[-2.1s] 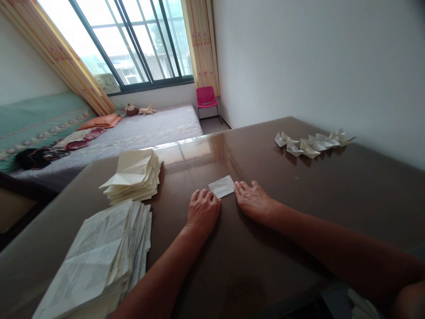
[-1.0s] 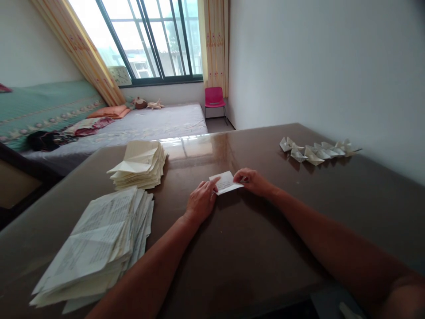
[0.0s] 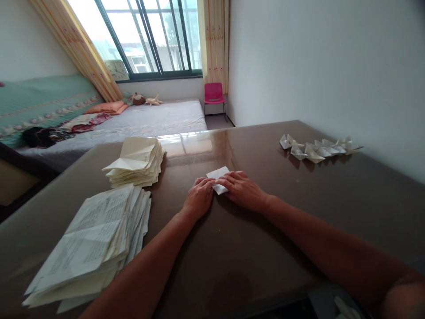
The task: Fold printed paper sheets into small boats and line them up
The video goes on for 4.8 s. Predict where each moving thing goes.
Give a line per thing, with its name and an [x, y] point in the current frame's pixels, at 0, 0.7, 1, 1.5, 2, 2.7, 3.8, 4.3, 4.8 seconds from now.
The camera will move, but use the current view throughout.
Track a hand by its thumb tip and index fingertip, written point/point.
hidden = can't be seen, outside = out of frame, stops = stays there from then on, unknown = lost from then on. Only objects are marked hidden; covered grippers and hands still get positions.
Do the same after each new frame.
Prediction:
small folded printed paper sheet: [220, 180] [220, 179] [219, 180] [219, 180] [218, 179] [220, 179] [219, 179] [222, 188] [223, 188]
left hand: [213, 189]/[219, 182] [215, 195]/[226, 191] [214, 195]/[225, 193] [214, 195]/[224, 194] [216, 193]/[225, 185] [218, 196]/[227, 190] [212, 189]/[217, 185] [223, 203]/[227, 201] [220, 200]/[226, 201]
right hand: [226, 195]/[216, 187] [233, 182]/[230, 183] [229, 179]/[230, 180] [228, 177]/[230, 178] [227, 178]/[230, 178] [230, 177]/[232, 176] [234, 182]/[233, 184] [229, 193]/[225, 188] [227, 190]/[222, 183]

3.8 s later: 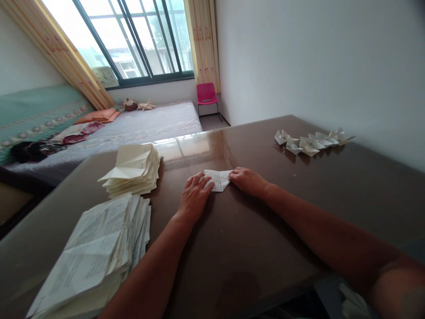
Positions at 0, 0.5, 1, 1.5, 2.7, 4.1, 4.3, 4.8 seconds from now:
small folded printed paper sheet: [218, 180] [221, 188] [222, 189] [223, 187] [223, 186] [220, 188] [221, 188] [227, 187]
left hand: [211, 190]/[217, 186] [223, 203]/[227, 201] [220, 201]/[226, 201] [218, 191]/[217, 192] [218, 189]/[215, 189] [225, 204]/[229, 193] [227, 203]/[229, 196] [227, 199]/[225, 199]
right hand: [232, 181]/[232, 184] [228, 193]/[225, 188] [227, 191]/[221, 184] [228, 189]/[225, 191] [233, 200]/[227, 199] [241, 182]/[228, 184] [233, 181]/[225, 180] [237, 188]/[243, 190]

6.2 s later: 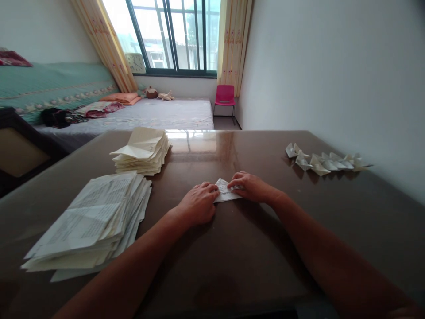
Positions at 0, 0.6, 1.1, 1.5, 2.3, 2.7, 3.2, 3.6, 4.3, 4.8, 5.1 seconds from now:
left hand: [214, 205]/[222, 197] [220, 199]/[219, 200] [213, 196]/[217, 198] [215, 190]/[211, 195] [215, 191]/[217, 183] [216, 190]/[219, 185] [211, 192]/[218, 184] [216, 196]/[228, 189] [214, 198]/[222, 196] [208, 196]/[210, 199] [209, 196]/[209, 199]
right hand: [233, 191]/[227, 190] [232, 198]/[227, 191] [234, 190]/[233, 192] [235, 187]/[233, 190] [235, 187]/[227, 182] [235, 187]/[226, 183] [236, 187]/[229, 183] [238, 186]/[233, 184] [236, 189]/[235, 188] [231, 191]/[237, 188] [231, 188]/[231, 184]

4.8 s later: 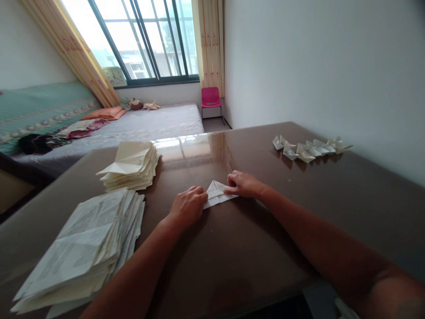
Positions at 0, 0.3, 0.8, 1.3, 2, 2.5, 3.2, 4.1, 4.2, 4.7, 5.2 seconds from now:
small folded printed paper sheet: [217, 194] [215, 192] [214, 188] [219, 186] [218, 190] [222, 188] [222, 185] [223, 189] [223, 189] [223, 189] [212, 193]
left hand: [203, 201]/[205, 204] [203, 200]/[205, 203] [213, 193]/[214, 182] [208, 194]/[211, 193] [206, 198]/[208, 196] [219, 200]/[224, 193] [220, 192]/[220, 193] [226, 199]/[230, 186] [227, 200]/[231, 187] [227, 200]/[231, 189] [191, 195]/[194, 194]
right hand: [225, 192]/[231, 188] [224, 189]/[224, 185] [218, 186]/[212, 180] [229, 189]/[220, 182] [225, 206]/[216, 190] [232, 189]/[226, 185] [238, 183]/[234, 184] [238, 189]/[231, 190] [239, 189]/[231, 191] [239, 189]/[234, 195] [224, 196]/[208, 195]

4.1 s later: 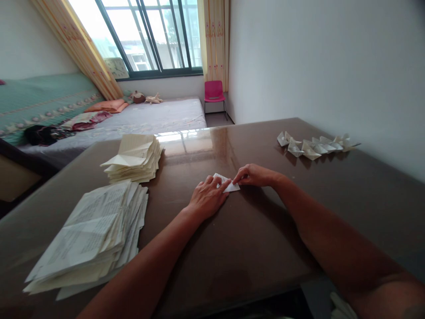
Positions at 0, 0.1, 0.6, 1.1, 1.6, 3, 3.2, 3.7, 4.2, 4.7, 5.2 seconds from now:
small folded printed paper sheet: [226, 183] [226, 183] [226, 183] [215, 187] [215, 187] [215, 186] [216, 186] [219, 186] stops
left hand: [229, 194]/[233, 181] [229, 194]/[233, 182] [230, 194]/[233, 183] [193, 188]/[196, 188] [206, 189]/[201, 189] [204, 189]/[205, 190] [207, 190]/[205, 194] [204, 199]/[209, 198] [214, 199]/[210, 194] [210, 193]/[207, 197] [207, 186]/[205, 189]
right hand: [240, 184]/[234, 185] [242, 184]/[234, 186] [242, 184]/[237, 190] [226, 190]/[211, 189] [227, 191]/[211, 189] [227, 191]/[212, 189] [226, 191]/[212, 190] [233, 197]/[218, 184] [228, 190]/[224, 187] [234, 190]/[232, 190] [231, 178]/[228, 181]

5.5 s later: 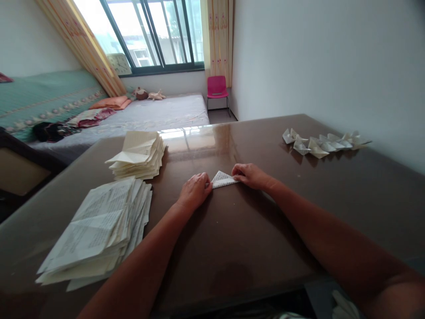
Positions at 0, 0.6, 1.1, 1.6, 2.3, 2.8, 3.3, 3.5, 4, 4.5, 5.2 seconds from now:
left hand: [211, 184]/[208, 185] [215, 186]/[222, 180] [220, 192]/[227, 182] [221, 193]/[231, 182] [221, 188]/[223, 186] [223, 187]/[226, 182] [227, 186]/[230, 181] [229, 187]/[232, 182] [230, 182]/[232, 179] [227, 180]/[227, 175] [230, 186]/[228, 188]
right hand: [235, 178]/[234, 177] [236, 178]/[234, 176] [233, 182]/[228, 185] [245, 182]/[240, 186] [242, 182]/[241, 182] [240, 180]/[240, 178] [241, 179]/[240, 179] [241, 181]/[238, 178] [240, 175]/[238, 175] [235, 177]/[234, 176] [236, 178]/[233, 175]

